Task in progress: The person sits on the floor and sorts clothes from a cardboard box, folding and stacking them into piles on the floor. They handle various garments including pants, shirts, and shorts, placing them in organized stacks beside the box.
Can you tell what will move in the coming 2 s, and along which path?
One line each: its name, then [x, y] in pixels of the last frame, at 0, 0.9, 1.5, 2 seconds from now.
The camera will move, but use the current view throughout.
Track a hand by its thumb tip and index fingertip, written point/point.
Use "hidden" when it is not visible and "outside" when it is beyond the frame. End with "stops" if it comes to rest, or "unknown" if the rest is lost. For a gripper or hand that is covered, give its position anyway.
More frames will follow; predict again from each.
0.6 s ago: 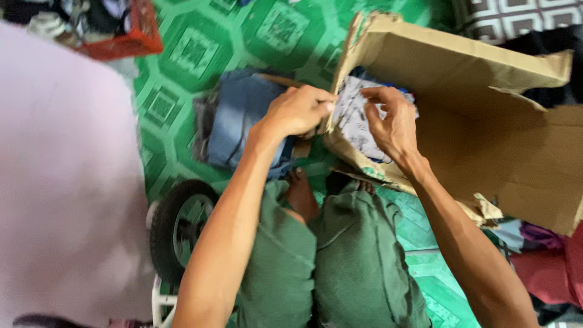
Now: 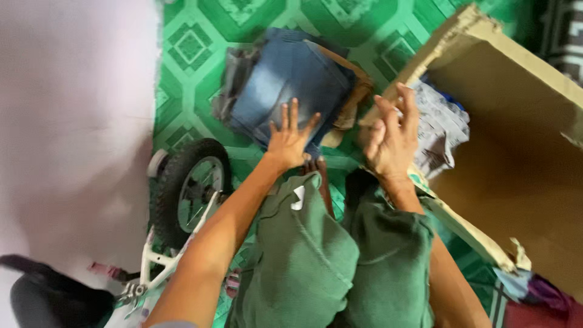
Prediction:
folded light blue jeans: [290, 89] [314, 82] outside outside
left hand: [309, 157]/[317, 114] [303, 93]/[309, 53] [571, 245]/outside [570, 221]/[555, 209]
right hand: [380, 117]/[379, 98] [390, 124]/[383, 109] outside outside

